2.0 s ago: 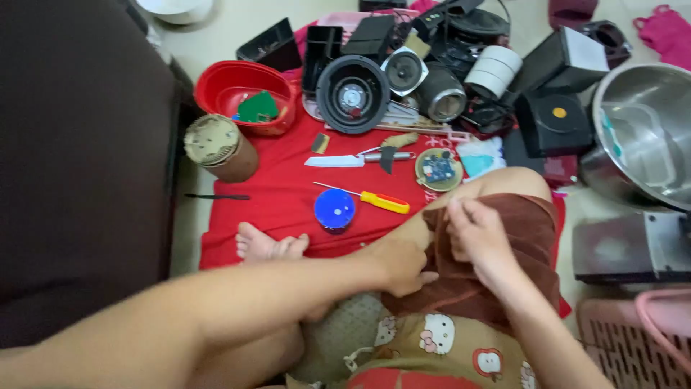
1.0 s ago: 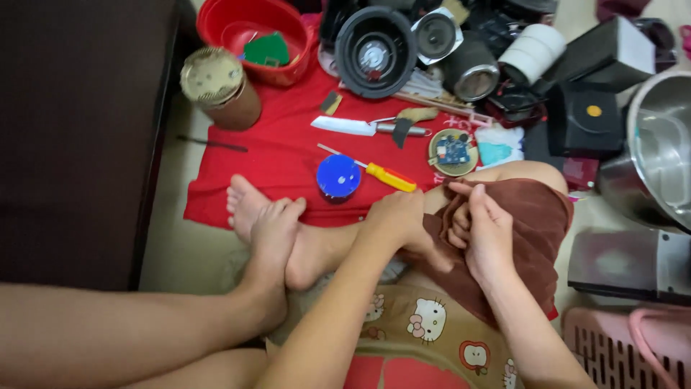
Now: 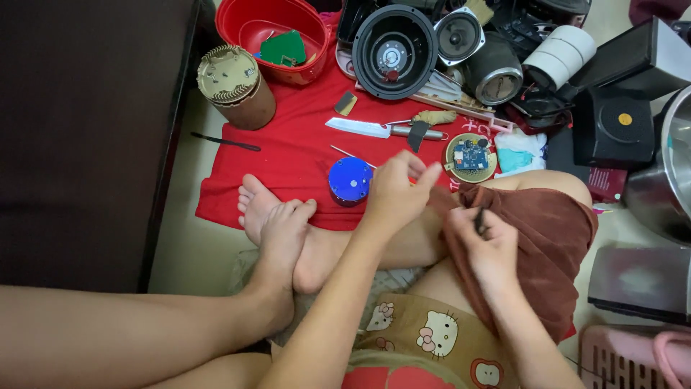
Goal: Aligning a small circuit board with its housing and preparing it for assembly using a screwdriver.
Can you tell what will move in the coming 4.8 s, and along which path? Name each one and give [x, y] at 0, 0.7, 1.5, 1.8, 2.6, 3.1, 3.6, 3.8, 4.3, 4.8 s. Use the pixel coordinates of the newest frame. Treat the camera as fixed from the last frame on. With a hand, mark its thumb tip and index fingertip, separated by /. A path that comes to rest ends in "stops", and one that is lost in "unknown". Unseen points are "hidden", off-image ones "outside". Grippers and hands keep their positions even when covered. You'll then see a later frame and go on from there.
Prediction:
small black screwdriver: [479, 219] [469, 220] [471, 216] [473, 216] [472, 212] [471, 210] [461, 229] [459, 229] [458, 232] [472, 228]
left hand: [440, 168]/[422, 175] [479, 182]/[462, 192] [478, 182]/[462, 188] [476, 180]/[459, 187] [480, 207]/[457, 208] [462, 186]/[445, 188] [478, 187]/[460, 188] [470, 195]/[455, 192] [466, 193]/[453, 191] [459, 201]/[462, 190]
right hand: [454, 210]/[454, 220] [442, 216]/[438, 222] [441, 206]/[442, 225] [449, 207]/[449, 228] [452, 214]/[448, 205] [458, 213]/[451, 217] [429, 226]/[433, 232] [430, 225]/[435, 234] [431, 230]/[436, 241] [447, 219]/[450, 241]

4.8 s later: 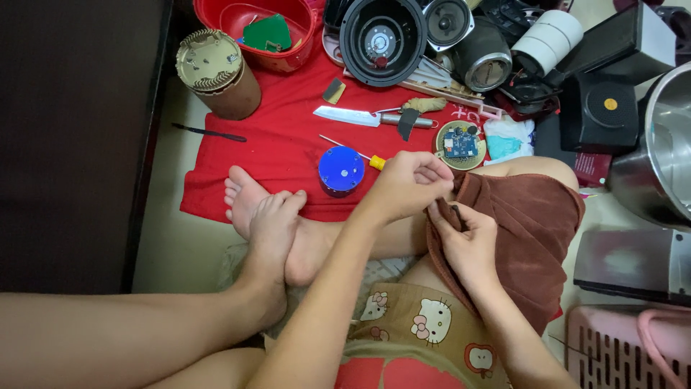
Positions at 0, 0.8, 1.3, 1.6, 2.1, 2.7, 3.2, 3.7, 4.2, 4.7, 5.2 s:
brown towel: [510, 242] [491, 245] stops
small black screwdriver: [458, 215] [450, 185] [444, 164] [416, 177] [376, 166] [352, 170] [353, 168] [351, 168] hidden hidden hidden
blue cylindrical mini speaker: [341, 171] [341, 171] [341, 171] [341, 171] [341, 171] [326, 163] stops
left hand: [445, 189]/[447, 178] [389, 198]/[389, 200] [416, 187]/[416, 181] [390, 198]/[386, 182] [336, 207]/[301, 147] [353, 196]/[333, 144] [356, 194]/[332, 144] [356, 192]/[330, 141] stops
right hand: [434, 207]/[437, 229] [438, 164]/[422, 176] [432, 161]/[430, 174] [405, 165]/[401, 194] [365, 164]/[365, 167] [348, 170]/[353, 177] [350, 170]/[357, 176] [352, 169]/[356, 176] [351, 165]/[368, 173] [352, 178]/[365, 179] [367, 183]/[367, 178]

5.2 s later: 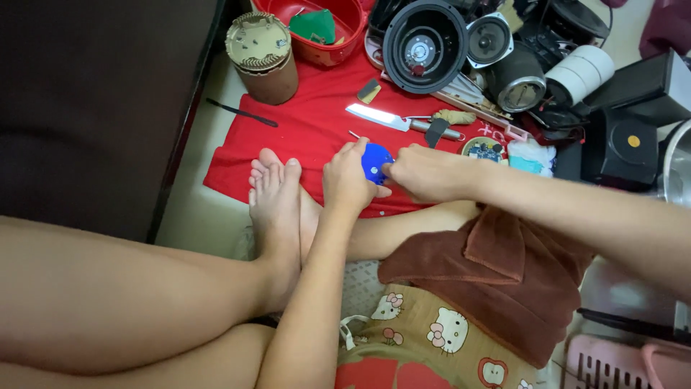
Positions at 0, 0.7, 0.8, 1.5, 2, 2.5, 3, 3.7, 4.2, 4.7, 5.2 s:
left hand: [385, 197]/[364, 140] [379, 189]/[367, 141] [380, 189]/[367, 141] [394, 185]/[386, 161] [394, 177]/[395, 172] [397, 180]/[396, 171] [395, 177]/[394, 177] [400, 177]/[397, 176] [398, 175]/[392, 183] [394, 176]/[396, 177] [397, 176]/[399, 172]
right hand: [403, 187]/[403, 182] [379, 164]/[409, 180] [380, 164]/[411, 183] [384, 176]/[403, 173] [390, 169]/[414, 185] [404, 173]/[402, 169] [392, 168]/[415, 176] [407, 176]/[403, 172] [394, 175]/[406, 183] [407, 180]/[396, 178] [399, 174]/[404, 178]

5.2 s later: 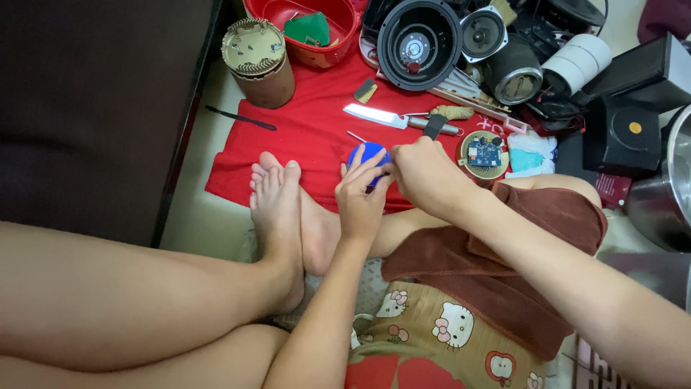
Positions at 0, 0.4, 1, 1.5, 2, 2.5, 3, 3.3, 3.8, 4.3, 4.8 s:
right hand: [394, 170]/[400, 173] [394, 171]/[393, 171] [409, 169]/[400, 172] [393, 172]/[406, 171] [408, 170]/[389, 169] [397, 166]/[394, 170] [389, 163]/[405, 170] [397, 167]/[392, 174] stops

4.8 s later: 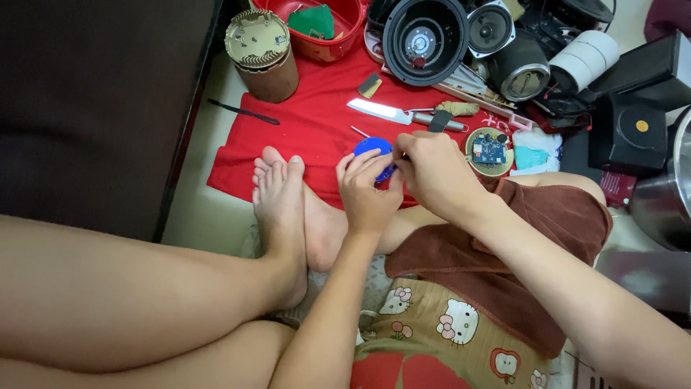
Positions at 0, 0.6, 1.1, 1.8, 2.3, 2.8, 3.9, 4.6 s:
small black screwdriver: hidden hidden [405, 156] [460, 151] [471, 176] [423, 175] hidden hidden
blue cylindrical mini speaker: [374, 158] [372, 158] [374, 159] [376, 144] [347, 150] [353, 149] [398, 149] [359, 155]
left hand: [399, 169]/[398, 159] [398, 168]/[398, 161] [403, 173]/[354, 141] [419, 173]/[394, 134] [322, 137]/[336, 139] [331, 134]/[339, 134] [307, 126]/[320, 113] [309, 119]/[329, 114]
right hand: [402, 163]/[402, 163] [402, 166]/[398, 165] [399, 164]/[399, 158] [455, 147]/[456, 144] [468, 170]/[469, 169] [417, 179]/[417, 172] [412, 145]/[404, 148] [361, 191]/[373, 144]

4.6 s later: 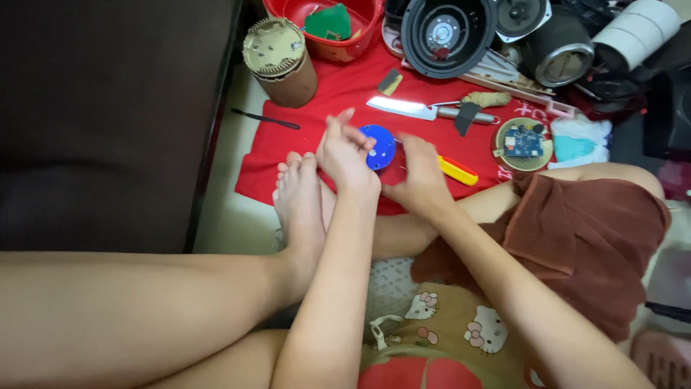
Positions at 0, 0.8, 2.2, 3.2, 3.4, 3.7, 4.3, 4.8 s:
brown towel: [561, 251] [630, 258] [607, 244] [612, 247] [614, 248] [612, 246] [611, 246] [602, 247]
left hand: [326, 116]/[347, 109] [437, 134]/[470, 143] [491, 161]/[507, 171] [496, 192]/[491, 192] [494, 197]/[492, 193] [489, 196]/[486, 191] [480, 192]/[477, 192] [473, 201]/[473, 200]
right hand: [383, 187]/[394, 138] [484, 211]/[484, 205] [494, 204]/[486, 197] [511, 200]/[503, 201] [514, 200]/[505, 196] [504, 195]/[501, 191] [501, 198]/[504, 185] [490, 204]/[492, 204]

